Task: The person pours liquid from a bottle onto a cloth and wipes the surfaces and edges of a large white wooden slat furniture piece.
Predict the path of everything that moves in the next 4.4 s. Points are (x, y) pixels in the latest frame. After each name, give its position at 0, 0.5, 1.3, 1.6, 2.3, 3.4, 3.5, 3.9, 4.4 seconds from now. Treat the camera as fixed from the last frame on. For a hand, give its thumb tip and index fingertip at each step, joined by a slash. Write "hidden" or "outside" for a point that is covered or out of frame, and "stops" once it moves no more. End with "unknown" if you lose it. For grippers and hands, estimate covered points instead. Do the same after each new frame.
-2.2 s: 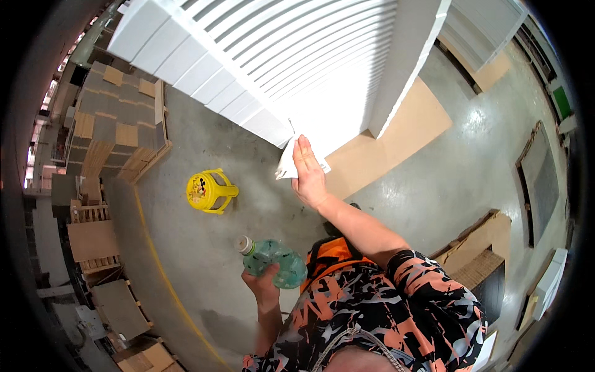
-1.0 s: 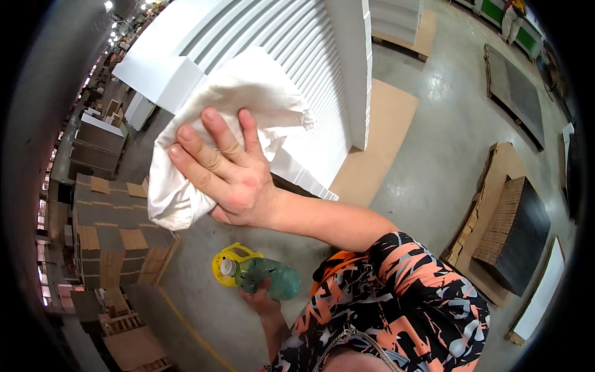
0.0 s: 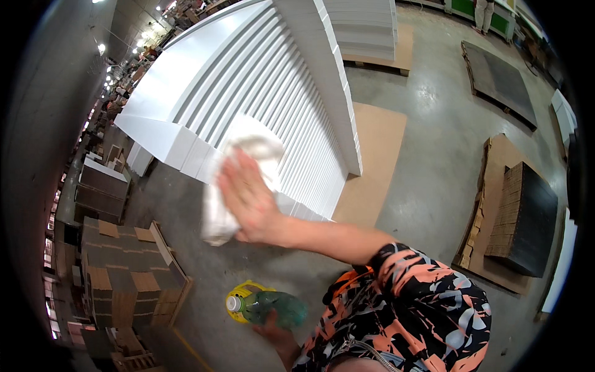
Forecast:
white cloth: (237, 172) (290, 200) (215, 175) (274, 186) (309, 211) (276, 369) (276, 369) outside (285, 368)
green plastic bottle: (270, 308) (271, 307) (280, 306) (296, 314) (324, 330) outside outside outside hidden
left hand: (274, 306)/(259, 293) (274, 306)/(257, 295) (282, 305)/(262, 297) (299, 313)/(276, 306) (325, 332)/(304, 326) outside outside outside (271, 366)/(275, 367)
right hand: (232, 221)/(223, 172) (266, 221)/(268, 188) (213, 211)/(212, 144) (268, 222)/(259, 179) (306, 228)/(303, 214) outside/(274, 367) (283, 368)/(272, 363) (290, 320)/(292, 313) (262, 312)/(254, 304)

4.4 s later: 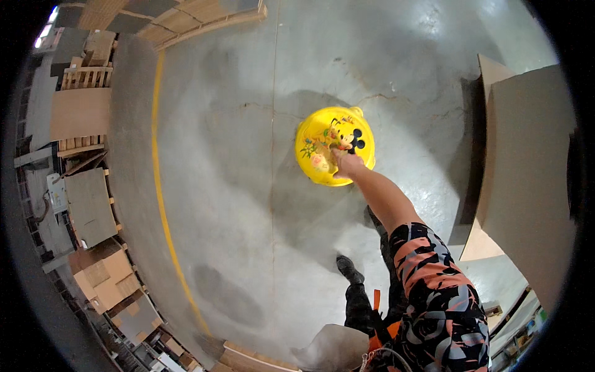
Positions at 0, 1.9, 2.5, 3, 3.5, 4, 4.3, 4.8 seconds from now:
white cloth: (335, 348) (447, 357) (453, 335) (471, 307) (472, 298) (476, 297) (478, 303) (483, 311)
green plastic bottle: hidden outside (441, 357) (457, 331) (456, 316) (459, 313) (463, 317) (466, 323)
yellow plastic stool: (335, 146) (471, 314) (454, 295) (452, 282) hidden hidden hidden hidden
left hand: (302, 316)/(298, 309) (436, 371)/(435, 359) (453, 338)/(448, 331) (469, 311)/(465, 304) (476, 293)/(473, 286) (480, 291)/(478, 284) (483, 301)/(482, 294) (476, 316)/(477, 311)
right hand: (336, 178)/(335, 151) (457, 324)/(460, 318) (442, 315)/(440, 310) (450, 293)/(448, 285) (453, 279)/(453, 271) (458, 271)/(458, 265) (477, 267)/(473, 262) (480, 319)/(479, 309)

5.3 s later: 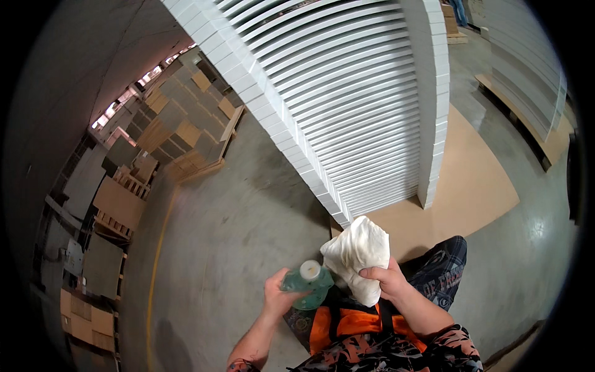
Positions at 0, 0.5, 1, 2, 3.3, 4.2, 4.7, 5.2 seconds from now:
white cloth: (358, 256) (345, 236) (347, 241) (337, 247) (333, 246) outside (187, 38) (279, 117)
green plastic bottle: (308, 284) (312, 259) (304, 253) (277, 226) (285, 221) (298, 270) (293, 273) (284, 276)
left hand: (309, 286)/(305, 272) (313, 268)/(305, 249) (280, 258)/(287, 241) (261, 229)/(272, 217) (269, 225)/(272, 216) (296, 269)/(296, 262) (291, 274)/(286, 262) (279, 269)/(281, 263)
right hand: (364, 273)/(355, 251) (351, 251)/(340, 230) (347, 249)/(340, 233) (345, 239)/(334, 227) (344, 228)/(329, 222) (184, 3)/outside (213, 50)/(192, 15) (291, 141)/(285, 120)

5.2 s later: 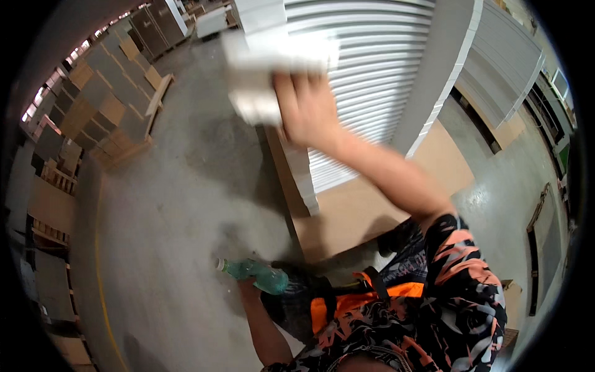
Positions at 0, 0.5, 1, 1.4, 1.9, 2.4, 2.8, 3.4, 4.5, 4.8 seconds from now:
white cloth: (265, 73) (293, 175) (278, 145) (228, 94) (303, 200) (347, 232) (368, 226) (354, 244) (339, 248) (328, 234)
green plastic bottle: (255, 274) (255, 275) (261, 278) (259, 279) (259, 272) (269, 275) (284, 254) (287, 235) (274, 233) (260, 238)
left hand: (248, 269)/(245, 260) (256, 280)/(248, 263) (259, 281)/(250, 264) (254, 278)/(247, 264) (258, 272)/(248, 259) (273, 276)/(260, 260) (275, 262)/(275, 240) (263, 244)/(284, 219) (254, 241)/(276, 218) (263, 239)/(251, 227)
right hand: (278, 108)/(274, 77) (297, 183)/(289, 167) (293, 163)/(285, 149) (264, 110)/(253, 85) (315, 212)/(312, 196) (364, 231)/(342, 221) (385, 228)/(360, 210) (368, 244)/(344, 229) (353, 244)/(328, 233) (341, 229)/(322, 224)

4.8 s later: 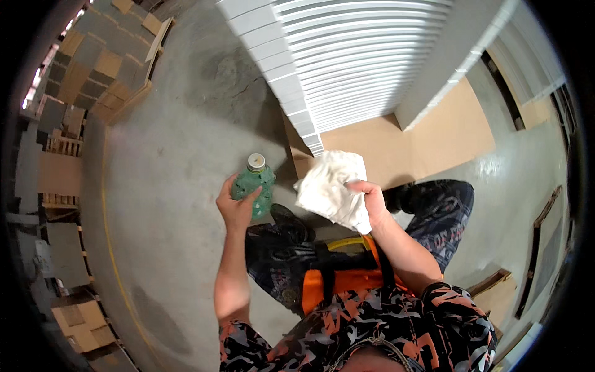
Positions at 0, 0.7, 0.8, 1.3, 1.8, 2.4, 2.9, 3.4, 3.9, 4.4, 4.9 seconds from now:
white cloth: (335, 189) (322, 144) (319, 146) (314, 143) (320, 140) (323, 116) hidden hidden hidden hidden hidden
green plastic bottle: (253, 187) (241, 187) (240, 185) (250, 175) (256, 170) (259, 169) (250, 184) (216, 208) (224, 204) (223, 209) (224, 204)
left hand: (256, 187)/(243, 174) (246, 186)/(231, 178) (245, 184)/(229, 176) (253, 176)/(237, 167) (261, 173)/(244, 162) (261, 171)/(244, 162) (254, 186)/(238, 179) (218, 207)/(206, 203) (219, 205)/(211, 198) stops
right hand: (351, 185)/(329, 175) (335, 129)/(319, 127) (335, 130)/(321, 128) (332, 115)/(321, 118) (332, 110)/(319, 113) (359, 87)/(330, 81) unknown

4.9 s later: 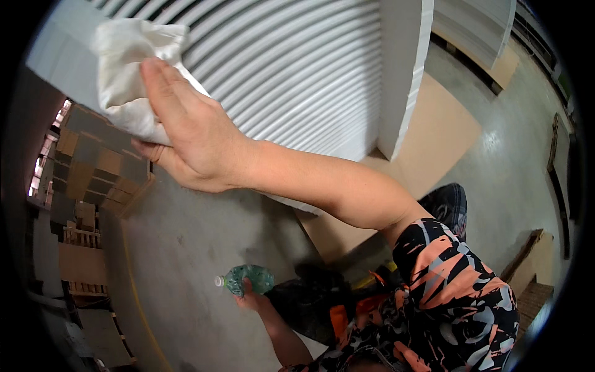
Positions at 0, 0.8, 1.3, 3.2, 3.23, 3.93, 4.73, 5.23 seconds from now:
white cloth: (132, 76) (307, 193) (304, 201) (345, 259) (345, 259) (340, 257) (330, 197) (275, 163)
green plastic bottle: (247, 280) (245, 282) (243, 287) (269, 250) (267, 249) (261, 248) (235, 290) (238, 290)
left hand: (247, 280)/(237, 280) (245, 280)/(236, 278) (243, 285)/(235, 284) (248, 264)/(268, 238) (247, 263)/(268, 237) (242, 260)/(264, 234) (236, 288)/(222, 289) (236, 289)/(226, 291)
right hand: (159, 151)/(157, 78) (306, 216)/(308, 192) (317, 224)/(306, 200) (350, 252)/(333, 240) (350, 252)/(333, 240) (345, 251)/(328, 236) (324, 193)/(322, 195) (270, 194)/(269, 170)

